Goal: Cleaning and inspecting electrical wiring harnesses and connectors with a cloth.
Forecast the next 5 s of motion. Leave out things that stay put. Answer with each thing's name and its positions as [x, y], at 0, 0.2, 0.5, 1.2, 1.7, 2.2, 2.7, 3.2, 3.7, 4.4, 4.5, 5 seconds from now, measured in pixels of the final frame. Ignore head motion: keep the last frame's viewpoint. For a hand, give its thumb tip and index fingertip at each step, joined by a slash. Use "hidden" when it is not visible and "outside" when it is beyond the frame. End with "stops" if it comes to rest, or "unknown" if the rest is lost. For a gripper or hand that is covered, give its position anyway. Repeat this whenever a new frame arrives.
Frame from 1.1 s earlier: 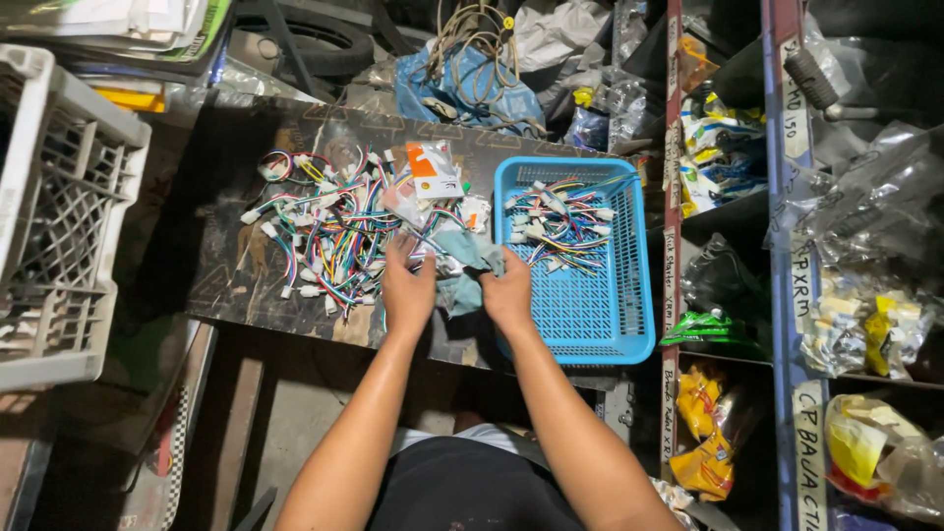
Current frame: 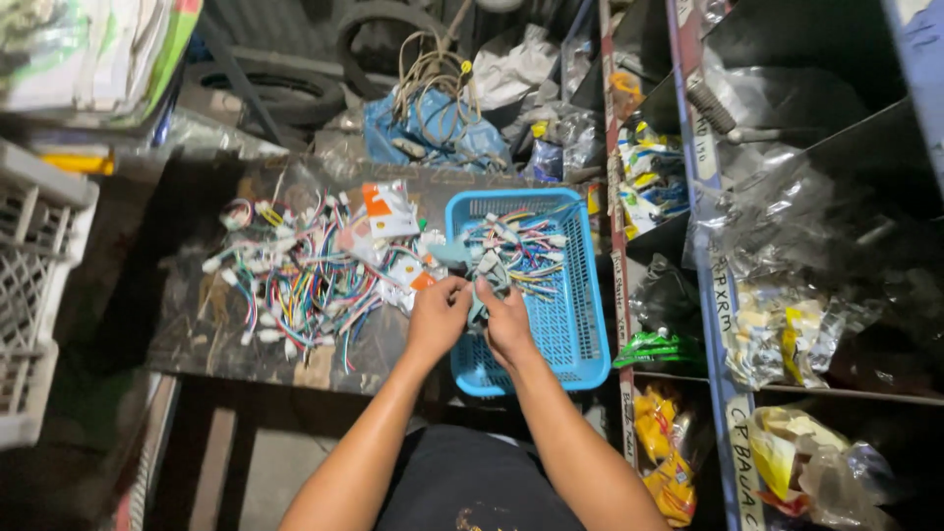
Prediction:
light teal cloth: [475, 277] [469, 275] [465, 283] [514, 252] [506, 279] [495, 299] [468, 248] [419, 308] [435, 319] [516, 289] [523, 263] [479, 260]
multicolored wire harness with white connectors: [484, 280] [483, 268] [472, 269] [485, 247] [493, 261] [390, 192] [457, 234] [417, 269] [426, 290] [489, 290] [487, 274] [484, 278]
left hand: [468, 291]/[468, 291] [475, 280]/[474, 299] [440, 242]/[440, 236] [479, 225]/[492, 217] [501, 239]/[500, 233] [363, 156]/[378, 149] [454, 221]/[458, 203] [409, 246]/[425, 244] [423, 251]/[444, 264] [414, 228]/[423, 222] [439, 242]/[444, 249] [485, 280]/[489, 287]
right hand: [475, 288]/[471, 274] [483, 268]/[477, 267] [478, 258]/[473, 262] [548, 225]/[505, 211] [503, 254]/[497, 254] [494, 276]/[492, 283] [477, 231]/[470, 223] [423, 268]/[416, 254] [436, 290]/[429, 279] [528, 262]/[503, 266] [563, 240]/[513, 239] [499, 260]/[484, 278]

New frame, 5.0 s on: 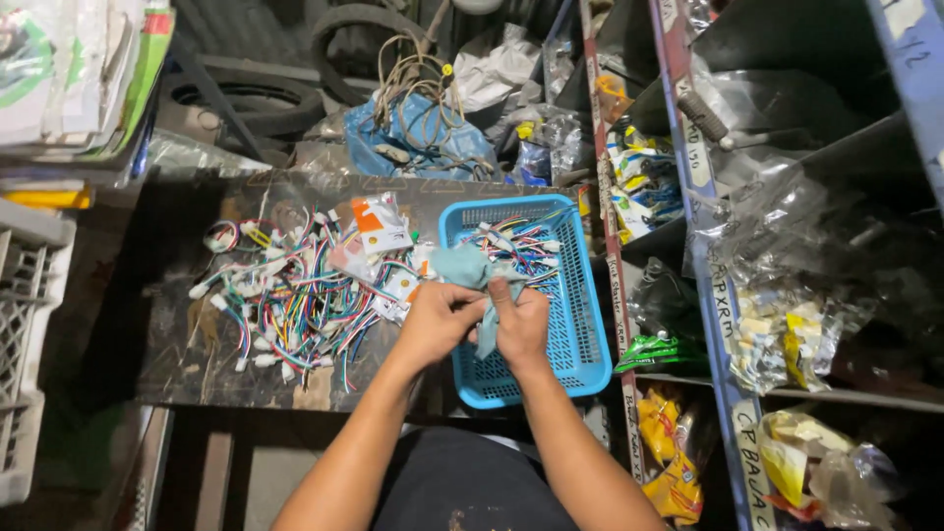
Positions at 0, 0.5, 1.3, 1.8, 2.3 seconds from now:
light teal cloth: [476, 283] [464, 278] [471, 253] [476, 236] [473, 264]
multicolored wire harness with white connectors: [484, 302] [470, 296] [481, 296] [477, 275] [469, 271]
left hand: [486, 305]/[489, 312] [466, 299]/[465, 302] [485, 286]/[486, 290] [477, 259]/[477, 263] [470, 241]/[466, 223]
right hand: [498, 283]/[483, 300] [478, 279]/[476, 260] [505, 250]/[483, 254] [486, 250]/[476, 244] [469, 258]/[465, 246]

